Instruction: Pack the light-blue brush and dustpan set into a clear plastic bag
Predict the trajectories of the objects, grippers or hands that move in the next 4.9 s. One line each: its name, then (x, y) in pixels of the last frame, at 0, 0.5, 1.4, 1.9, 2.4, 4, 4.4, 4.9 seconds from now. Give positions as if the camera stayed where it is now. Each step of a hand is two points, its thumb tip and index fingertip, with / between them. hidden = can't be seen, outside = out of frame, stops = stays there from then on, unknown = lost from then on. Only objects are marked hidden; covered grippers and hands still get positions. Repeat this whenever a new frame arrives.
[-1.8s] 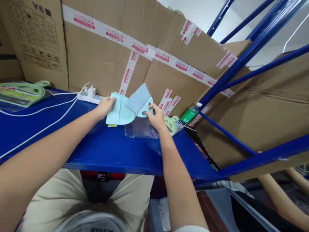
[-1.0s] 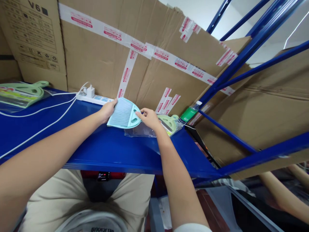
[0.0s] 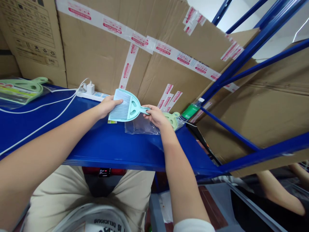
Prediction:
light-blue brush: (129, 108) (130, 108) (128, 107) (110, 109) (121, 111) (125, 105) stops
light-blue dustpan: (127, 107) (128, 108) (127, 106) (108, 106) (119, 109) (123, 104) stops
clear plastic bag: (141, 126) (141, 126) (141, 126) (142, 123) (141, 124) (134, 111) (130, 110) (129, 110)
left hand: (123, 102)/(125, 101) (124, 102)/(126, 102) (121, 99)/(122, 98) (110, 100)/(111, 97) (117, 103)/(120, 101) (115, 96)/(117, 96) stops
right hand: (144, 114)/(141, 108) (145, 114)/(143, 108) (145, 107)/(144, 104) (149, 113)/(150, 113) (146, 114)/(146, 114) (143, 108)/(145, 108) (132, 123)/(133, 128) unknown

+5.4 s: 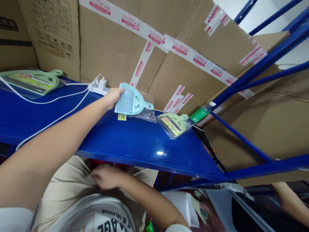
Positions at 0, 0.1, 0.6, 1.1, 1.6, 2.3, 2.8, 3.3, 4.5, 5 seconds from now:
light-blue brush: (133, 102) (133, 102) (135, 102) (137, 103) (145, 109) (149, 121) (146, 123) (146, 127) stops
light-blue dustpan: (131, 101) (131, 101) (133, 101) (135, 101) (143, 109) (147, 121) (145, 123) (145, 126) stops
clear plastic bag: (142, 108) (143, 109) (142, 110) (141, 111) (142, 110) (145, 122) (143, 123) stops
yellow label card: (122, 117) (122, 117) (122, 117) (122, 117) (122, 117) (123, 114) (123, 114) (123, 115) (127, 111) (123, 117)
left hand: (124, 92)/(127, 92) (124, 92)/(127, 92) (125, 91)/(126, 94) (123, 91)/(123, 94) (124, 97)/(122, 96) (126, 113)/(124, 105) (125, 114)/(125, 106) (125, 114)/(130, 102) (133, 110)/(136, 108) (133, 121)/(134, 121)
right hand: (88, 196)/(86, 202) (94, 187)/(90, 194) (151, 106)/(152, 109) (148, 107)/(152, 108) (160, 108)/(161, 107) (162, 115)/(158, 119) (144, 112)/(147, 116) (139, 116)/(144, 118) (141, 118)/(138, 114) (137, 119)/(138, 116)

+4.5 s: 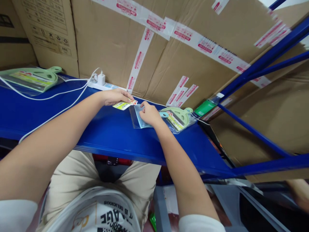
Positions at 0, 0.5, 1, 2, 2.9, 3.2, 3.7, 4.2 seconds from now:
light-blue brush: (143, 119) (143, 119) (143, 119) (143, 119) (143, 119) (143, 119) (151, 118) (151, 118)
light-blue dustpan: (142, 119) (142, 119) (142, 119) (142, 119) (142, 119) (142, 119) (149, 118) (149, 118)
yellow label card: (125, 104) (120, 112) (126, 113) (141, 115) (144, 117) stops
left hand: (132, 104)/(135, 102) (131, 115)/(133, 115) (135, 112)/(135, 111) (138, 111)/(140, 103) (137, 118)/(141, 107) (138, 119)/(141, 107) (141, 123)/(142, 112) (142, 121)/(141, 113)
right hand: (140, 112)/(138, 109) (137, 113)/(137, 110) (138, 111)/(137, 109) (139, 109)/(139, 104) (159, 105)/(157, 105) (160, 106)/(159, 105) (161, 107)/(159, 106) (161, 109)/(160, 109)

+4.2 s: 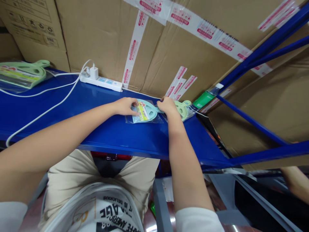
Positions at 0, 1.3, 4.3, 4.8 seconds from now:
light-blue brush: (147, 112) (145, 111) (15, 69) (15, 69)
light-blue dustpan: (145, 112) (143, 111) (12, 70) (12, 70)
clear plastic bag: (143, 113) (141, 111) (7, 72) (7, 72)
yellow label card: (142, 111) (141, 110) (9, 69) (9, 69)
bagged green brush and dustpan set: (183, 110) (183, 110) (183, 110) (172, 112)
left hand: (139, 116)/(138, 108) (126, 108)/(125, 98) unknown
right hand: (158, 103)/(157, 103) (159, 114)/(157, 111) (158, 98)/(157, 97) (179, 108)/(182, 106)

